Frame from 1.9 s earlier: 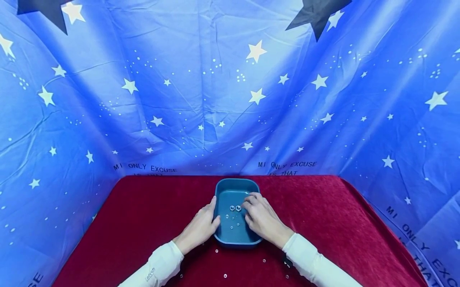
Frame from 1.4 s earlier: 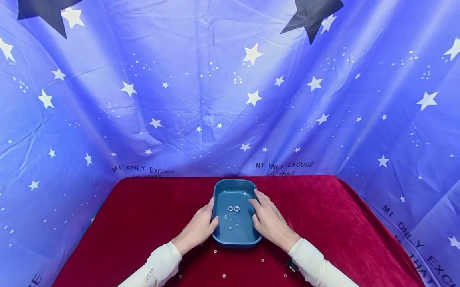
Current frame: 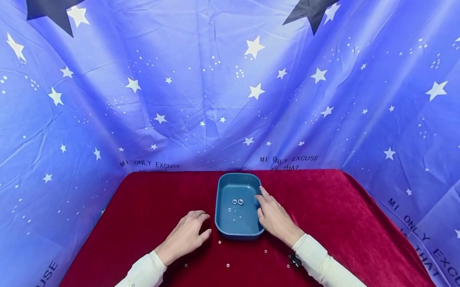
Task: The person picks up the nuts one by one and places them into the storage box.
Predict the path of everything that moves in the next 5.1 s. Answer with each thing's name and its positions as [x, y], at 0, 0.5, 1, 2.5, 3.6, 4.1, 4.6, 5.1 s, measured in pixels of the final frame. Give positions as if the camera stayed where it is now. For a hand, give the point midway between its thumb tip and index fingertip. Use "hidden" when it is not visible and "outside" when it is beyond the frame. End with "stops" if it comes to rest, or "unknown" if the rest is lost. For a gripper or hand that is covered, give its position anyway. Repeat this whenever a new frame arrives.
left hand: [214, 225] [211, 230] [211, 233] [210, 238] [210, 235] [210, 231] [212, 226] [214, 222]

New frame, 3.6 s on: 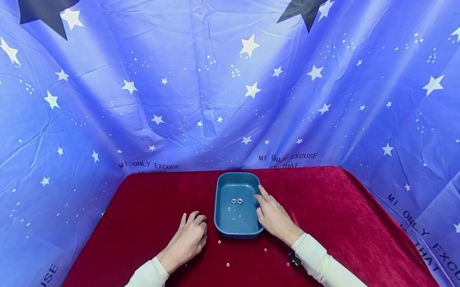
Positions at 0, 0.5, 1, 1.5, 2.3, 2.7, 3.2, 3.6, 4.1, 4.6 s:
left hand: [209, 235] [209, 231] [211, 226] [213, 222] [216, 217] [216, 215] [220, 212] [226, 211] [232, 211] [239, 215]

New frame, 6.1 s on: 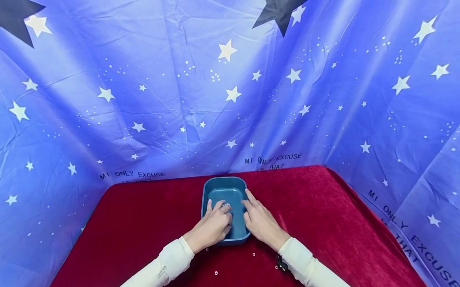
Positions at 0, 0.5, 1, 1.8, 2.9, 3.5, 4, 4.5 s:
left hand: [236, 225] [235, 222] [225, 214] [213, 208] [209, 208] stops
right hand: [250, 207] [250, 207] [250, 206] [251, 203] [265, 224] [272, 241] [279, 256] [282, 267]

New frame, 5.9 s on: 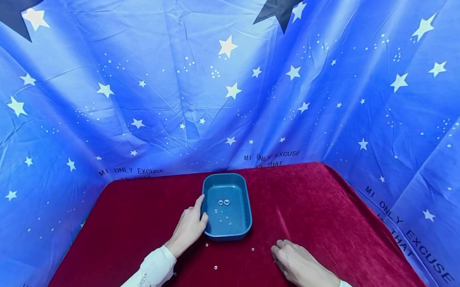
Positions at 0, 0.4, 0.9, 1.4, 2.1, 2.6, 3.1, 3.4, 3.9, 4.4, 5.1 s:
right hand: [285, 263] [284, 264] [281, 253] [271, 234] [255, 219] [251, 214] [247, 212] [242, 211] [236, 210] [231, 210] [228, 213]

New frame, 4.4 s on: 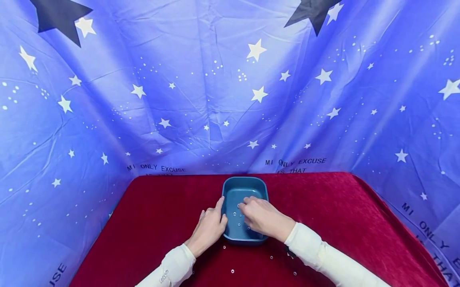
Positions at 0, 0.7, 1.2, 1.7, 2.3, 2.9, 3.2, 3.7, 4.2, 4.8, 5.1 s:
right hand: [252, 215] [248, 218] [246, 220] [244, 221] [242, 222] [242, 222] [244, 221] [247, 220] [252, 220] [256, 218] [258, 217]

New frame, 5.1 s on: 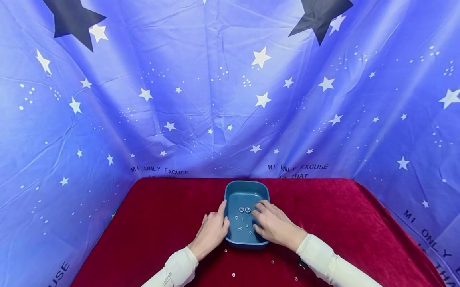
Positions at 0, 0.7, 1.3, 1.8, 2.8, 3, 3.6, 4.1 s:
left hand: [231, 210] [231, 210] [230, 211] [219, 216] [226, 237] [227, 241] [229, 249] [231, 256]
right hand: [260, 221] [272, 213] stops

